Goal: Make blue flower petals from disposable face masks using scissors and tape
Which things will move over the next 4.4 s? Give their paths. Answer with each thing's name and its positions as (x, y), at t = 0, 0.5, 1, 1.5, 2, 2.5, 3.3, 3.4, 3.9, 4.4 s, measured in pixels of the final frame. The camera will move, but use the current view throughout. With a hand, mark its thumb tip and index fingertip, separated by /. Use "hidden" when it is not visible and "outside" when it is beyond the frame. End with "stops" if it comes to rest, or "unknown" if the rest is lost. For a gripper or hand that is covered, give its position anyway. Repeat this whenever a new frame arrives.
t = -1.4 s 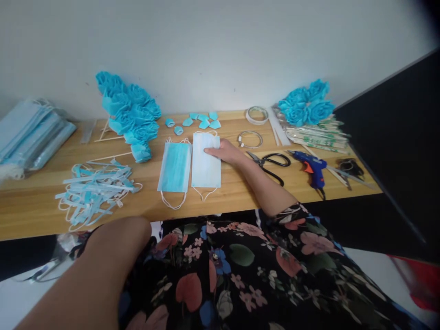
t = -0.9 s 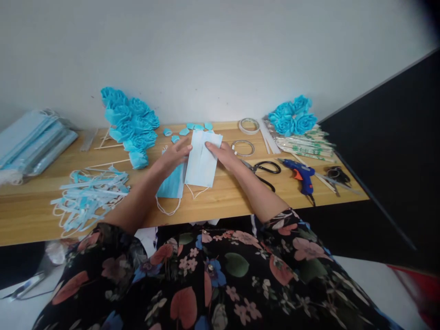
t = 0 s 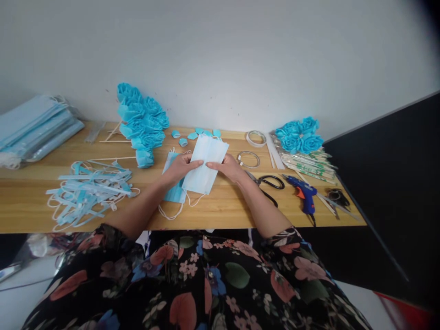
pale blue-white face mask: (205, 165) (205, 165) (208, 169) (207, 167) (214, 165) (220, 156) (205, 174) (204, 173) (199, 164) (204, 171)
left hand: (206, 162)/(202, 163) (206, 163)/(203, 164) (205, 164)/(202, 166) (207, 166)/(203, 169) (209, 176)/(206, 178) (206, 163)/(200, 175) (206, 167)/(201, 172) (204, 163)/(201, 167) (202, 158)/(201, 158) (207, 165)/(205, 167)
right hand: (206, 166)/(204, 159) (206, 166)/(204, 157) (210, 156)/(211, 156) (212, 154)/(211, 156) (221, 146)/(221, 148) (237, 137)/(234, 138) (215, 151)/(214, 160) (230, 141)/(218, 157) (251, 138)/(231, 125) (211, 157)/(211, 158)

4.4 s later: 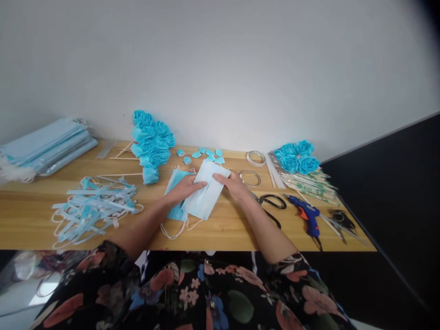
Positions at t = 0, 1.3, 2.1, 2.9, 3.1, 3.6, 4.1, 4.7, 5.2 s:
pale blue-white face mask: (206, 189) (207, 198) (206, 200) (203, 204) (203, 205) (205, 205) (204, 197) (203, 197) (205, 201)
left hand: (210, 183)/(207, 184) (210, 182)/(208, 179) (208, 180)/(210, 181) (209, 181)/(208, 185) (210, 182)/(207, 188) (212, 193)/(207, 195) (209, 183)/(206, 186) (210, 182)/(206, 186) (211, 190)/(206, 191)
right hand: (214, 175)/(214, 176) (210, 178)/(214, 183) (211, 176)/(211, 178) (209, 179)/(213, 181) (209, 179)/(214, 180) (215, 171)/(218, 176) (224, 165)/(214, 172) (213, 175)/(213, 179) (210, 177)/(213, 181)

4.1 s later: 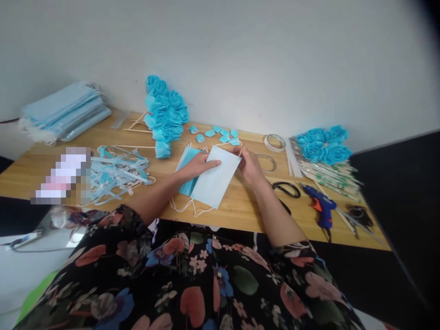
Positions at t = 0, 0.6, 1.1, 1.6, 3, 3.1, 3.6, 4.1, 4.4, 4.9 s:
pale blue-white face mask: (216, 177) (215, 176) (216, 181) hidden (223, 199) (222, 202) (219, 213) (217, 203) (223, 196) (219, 163)
right hand: (241, 145)/(229, 153) (229, 154)/(227, 159) (225, 156)/(226, 162) (217, 172)/(210, 153) (237, 180)/(237, 181) (237, 182)/(237, 184) (234, 199)/(234, 200) (233, 188)/(233, 192) (240, 179)/(237, 182) (276, 197)/(277, 185)

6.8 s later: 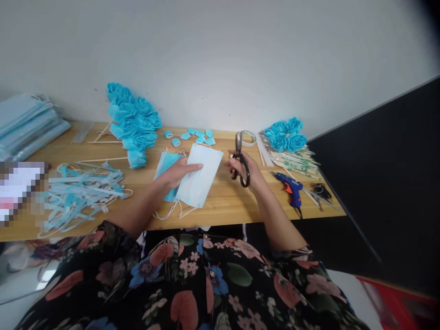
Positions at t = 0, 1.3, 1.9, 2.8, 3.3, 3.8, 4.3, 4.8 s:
pale blue-white face mask: (200, 175) (208, 164) (197, 170) (196, 169) (196, 169) (194, 168) (199, 175) (193, 166)
large black-handled scissors: (239, 160) (227, 190) stops
left hand: (204, 167)/(203, 165) (204, 159)/(203, 155) (202, 163)/(196, 161) unknown
right hand: (228, 161)/(228, 153) (217, 153)/(214, 155) (206, 163)/(207, 160) unknown

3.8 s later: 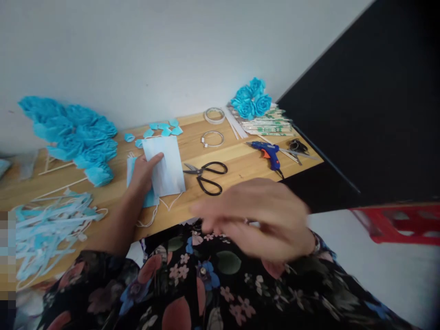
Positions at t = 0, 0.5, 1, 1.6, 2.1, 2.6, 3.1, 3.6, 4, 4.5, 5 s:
pale blue-white face mask: (164, 166) (172, 171) (163, 164) (168, 171) (167, 173) (166, 177) (169, 170) (181, 153) (174, 158) (167, 178) (148, 156)
large black-handled scissors: (206, 175) (206, 175) (204, 176) (214, 154) (214, 154) (200, 144) (193, 139) (224, 139) (216, 141) (189, 151) (204, 148)
left hand: (165, 154)/(162, 155) (171, 158)/(171, 158) (159, 149)/(161, 150) (169, 159)/(169, 156) (169, 159)/(167, 157) (172, 164)/(171, 161) (173, 170)/(177, 170) (160, 154)/(163, 139) (133, 140)/(170, 148) (174, 175)/(177, 168) (153, 148)/(153, 148)
right hand: (218, 216)/(191, 209) (201, 163)/(198, 163) (207, 182)/(203, 172) (209, 151)/(198, 143) (202, 158)/(200, 154) (185, 152)/(186, 141) (176, 149)/(179, 134) (208, 143)/(212, 129) (200, 145)/(202, 131) (174, 157)/(174, 143) (194, 151)/(187, 146)

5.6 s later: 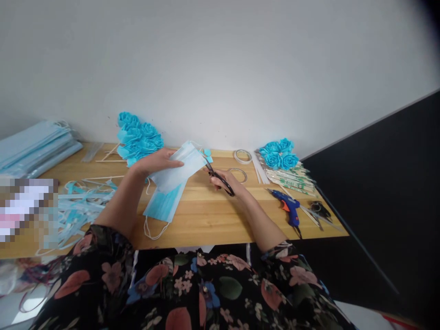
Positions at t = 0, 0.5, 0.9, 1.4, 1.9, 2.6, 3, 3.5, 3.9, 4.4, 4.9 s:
pale blue-white face mask: (178, 167) (181, 166) (181, 168) (181, 169) (181, 169) (180, 169) (182, 169) (186, 168) (186, 169) stops
left hand: (184, 165)/(183, 165) (186, 166)/(185, 165) (187, 167)/(185, 167) (189, 168)/(187, 168) (189, 167)/(186, 167) (188, 167)/(185, 167) (191, 166)/(188, 167) (198, 163)/(192, 164) (198, 164)/(192, 165) stops
right hand: (209, 178)/(202, 171) (208, 180)/(203, 172) (208, 180)/(202, 173) (208, 180)/(203, 173) (208, 181)/(203, 173) (208, 181)/(203, 174) (206, 182)/(202, 175) (210, 180)/(205, 175) (210, 181)/(206, 177) (209, 181)/(206, 179) (209, 181)/(207, 181)

